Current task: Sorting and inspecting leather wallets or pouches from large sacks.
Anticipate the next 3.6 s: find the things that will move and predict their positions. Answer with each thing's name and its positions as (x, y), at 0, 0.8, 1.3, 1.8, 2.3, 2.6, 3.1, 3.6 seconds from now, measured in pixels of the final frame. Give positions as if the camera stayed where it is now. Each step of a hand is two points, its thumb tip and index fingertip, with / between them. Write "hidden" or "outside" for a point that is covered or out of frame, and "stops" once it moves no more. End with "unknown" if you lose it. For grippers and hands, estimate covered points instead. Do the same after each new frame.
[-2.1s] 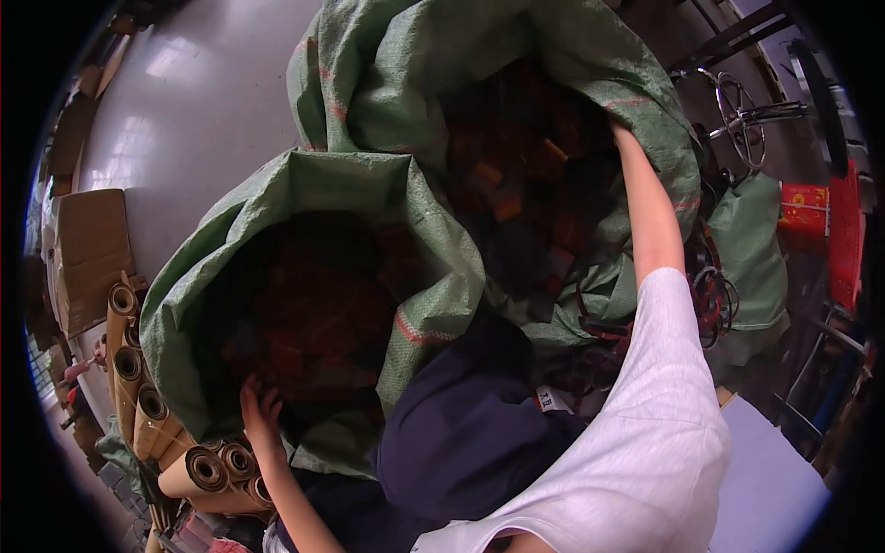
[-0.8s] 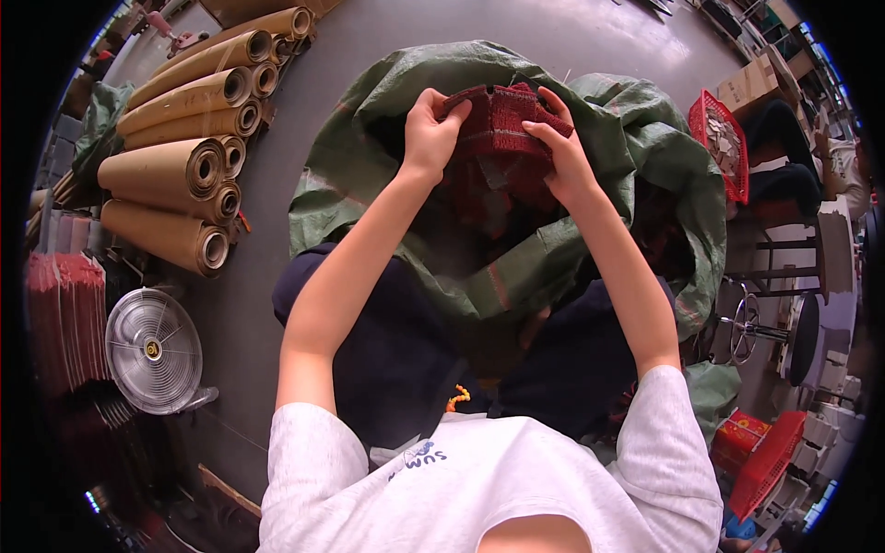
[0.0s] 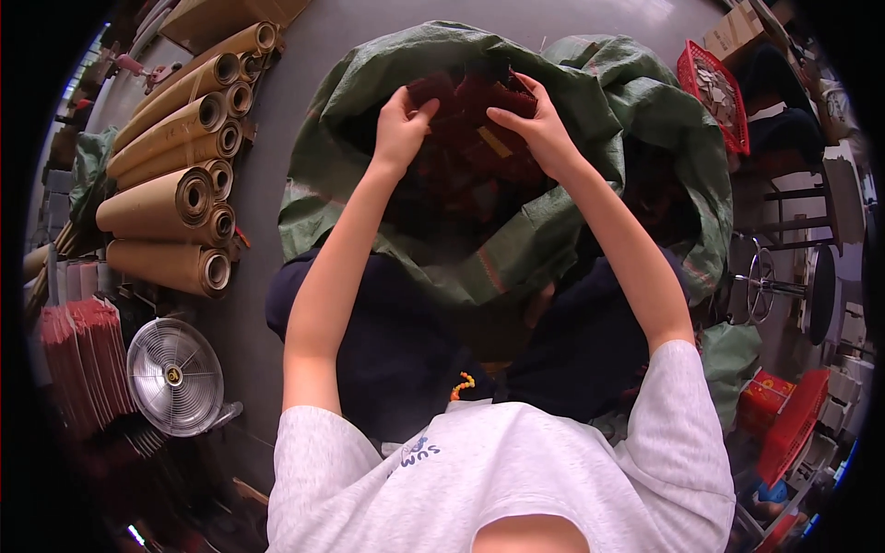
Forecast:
bunch of dark red leather pieces: (473, 108) (485, 82) (449, 106) (478, 105) hidden hidden hidden hidden
left hand: (437, 104)/(433, 93) (436, 127)/(432, 103) (450, 103)/(432, 90) (430, 104)/(404, 85) (429, 110)/(386, 84) (424, 117)/(396, 96) (420, 141)/(414, 127) (417, 138)/(419, 127)
right hand: (494, 113)/(505, 81) (506, 81)/(512, 65) (460, 121)/(456, 94) (503, 89)/(494, 86) (520, 92)/(535, 69) (653, 124)/(655, 113) (668, 190)/(679, 208) (673, 212)/(682, 214)

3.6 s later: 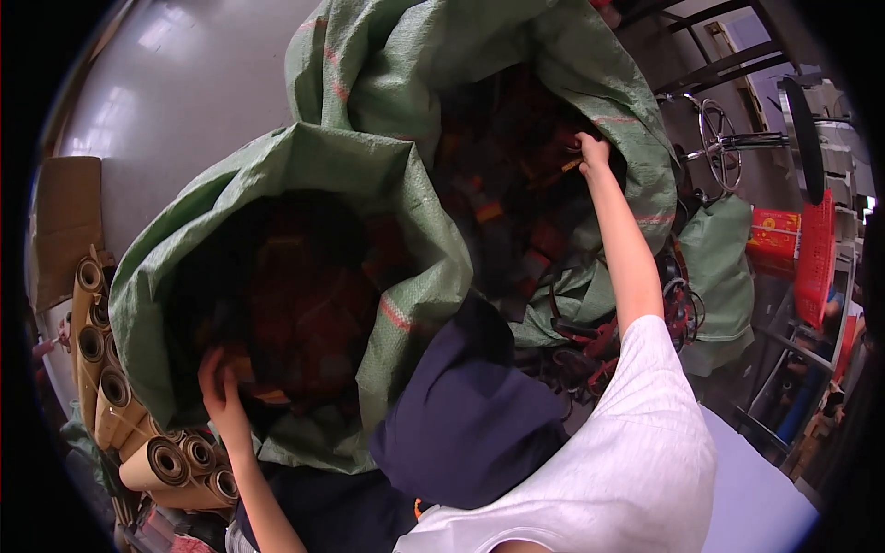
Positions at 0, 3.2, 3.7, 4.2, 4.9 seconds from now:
long dark leather strip: hidden (163, 269) (137, 166) hidden hidden
left hand: (226, 367)/(219, 347) (282, 327)/(205, 262) (268, 318)/(251, 306) (203, 391)/(170, 356) (157, 396)/(147, 392)

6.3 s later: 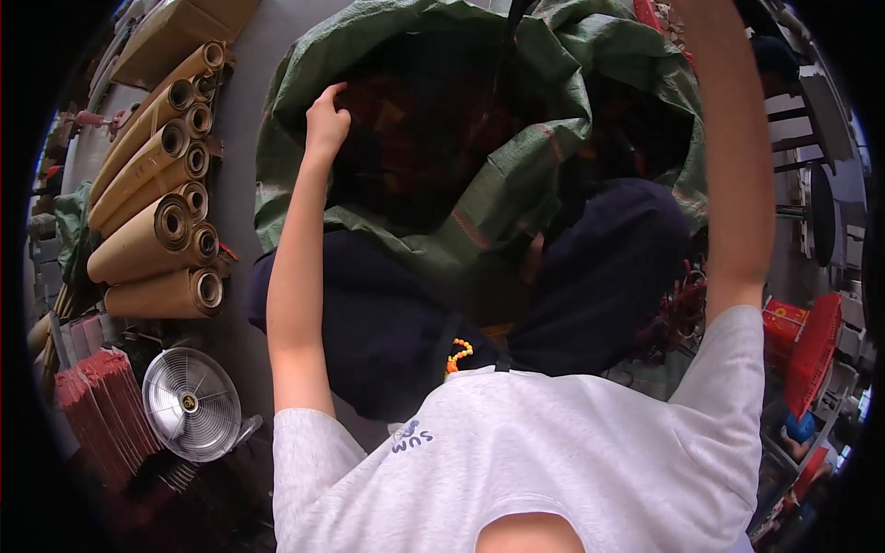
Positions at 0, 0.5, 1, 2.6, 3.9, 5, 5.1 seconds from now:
bunch of black and maroon leather pieces: hidden hidden hidden hidden (644, 148) (485, 23) (472, 26)
left hand: (338, 109)/(343, 82) (348, 87)/(339, 77) (331, 87)/(318, 76) (430, 177)/(430, 167) (435, 154)/(438, 144) (349, 80)/(336, 78) (364, 87)/(354, 79)

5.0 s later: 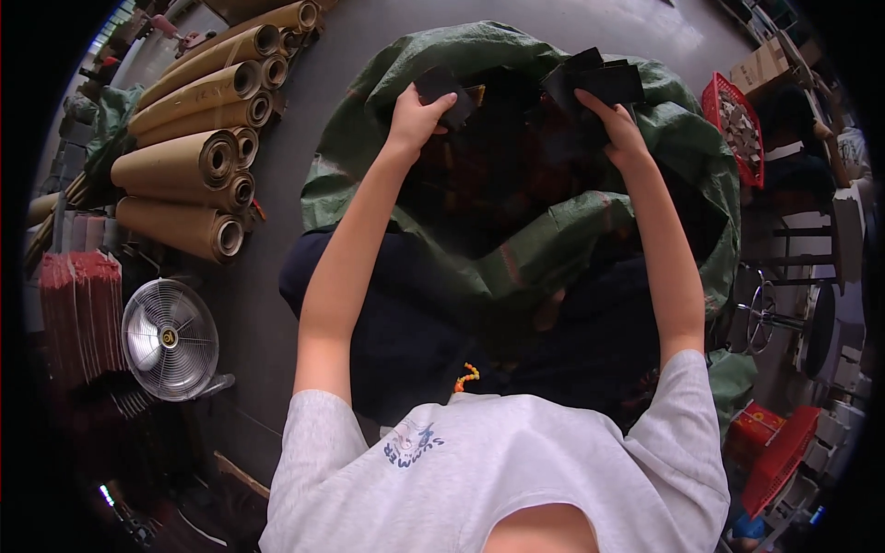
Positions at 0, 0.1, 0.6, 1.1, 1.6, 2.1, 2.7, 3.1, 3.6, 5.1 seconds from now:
bunch of black and maroon leather pieces: (588, 86) (575, 85) (523, 103) (541, 96) (495, 83) (532, 99) (535, 88) (519, 106) (530, 101) (501, 117)
left hand: (453, 91)/(439, 84) (463, 103)/(454, 91) (492, 116)/(504, 97) (490, 68)/(466, 50) (482, 58)/(478, 56) (451, 79)/(441, 58) (464, 79)/(438, 70) (515, 127)/(503, 93) (492, 129)/(486, 112) (490, 109)/(497, 107)
right hand: (581, 93)/(578, 89) (574, 92)/(570, 88) (526, 138)/(517, 112) (530, 123)/(531, 113) (512, 125)/(511, 114) (532, 124)/(536, 113) (530, 103)/(531, 94) (534, 89)/(528, 82) (563, 69)/(564, 62) (507, 114)/(514, 91)

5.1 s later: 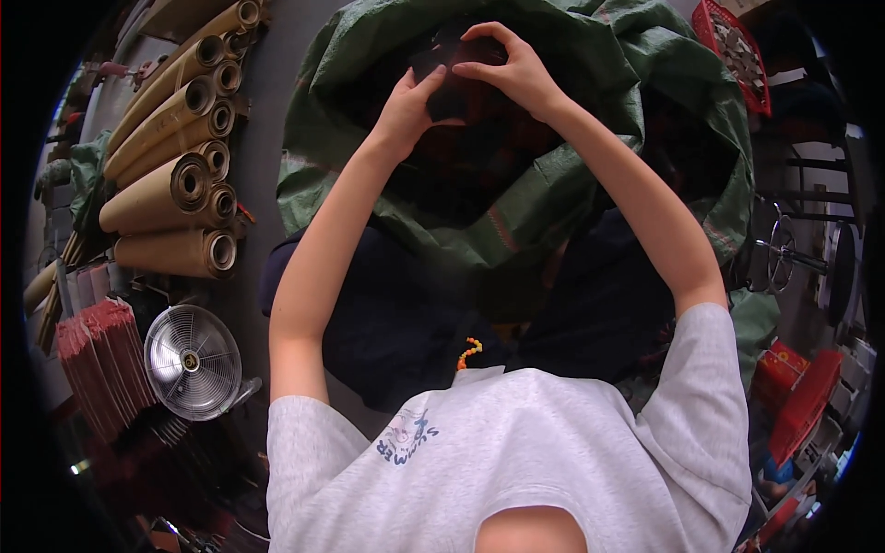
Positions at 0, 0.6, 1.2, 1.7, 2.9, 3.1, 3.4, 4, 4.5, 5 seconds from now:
bunch of black and maroon leather pieces: (456, 72) (446, 57) (509, 45) (396, 70) hidden hidden hidden hidden hidden hidden
left hand: (441, 66)/(451, 61) (434, 61)/(439, 61) (377, 62)/(379, 63) (388, 51)/(397, 43) (419, 95)/(422, 73) (415, 106)/(417, 88) (400, 116)/(403, 99) (417, 103)/(421, 88) (421, 120)/(425, 104) (431, 124)/(436, 110)
right hand: (462, 67)/(466, 40) (465, 66)/(465, 41) (504, 43)/(507, 29) (500, 47)/(496, 35) (676, 227)/(699, 220) (652, 188)/(689, 193) (658, 199)/(691, 191) (692, 277)/(696, 272) (633, 231)/(655, 202) (652, 312)/(662, 304)

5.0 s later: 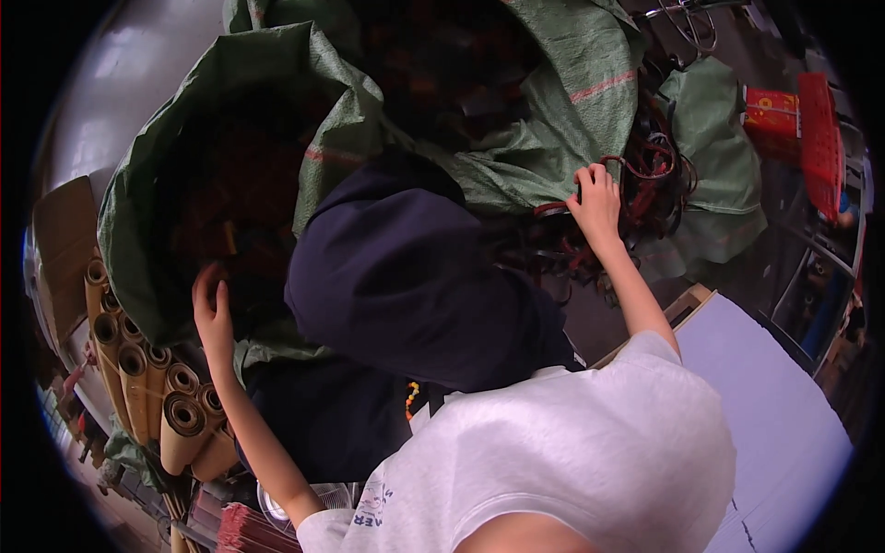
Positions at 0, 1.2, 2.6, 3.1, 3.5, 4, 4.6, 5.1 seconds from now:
left hand: (220, 283)/(214, 265) (223, 282)/(219, 265) (174, 282)/(161, 276) (177, 266)/(153, 253) (173, 286)/(153, 270) (214, 132)/(204, 123) (163, 233)/(166, 211) (162, 290)/(146, 271)
right hand: (578, 195)/(581, 181) (490, 108)/(465, 86) (178, 210)/(171, 180) (170, 204)/(173, 188) outside (406, 75)/(399, 66) (207, 175)/(208, 167) (423, 80)/(454, 69)

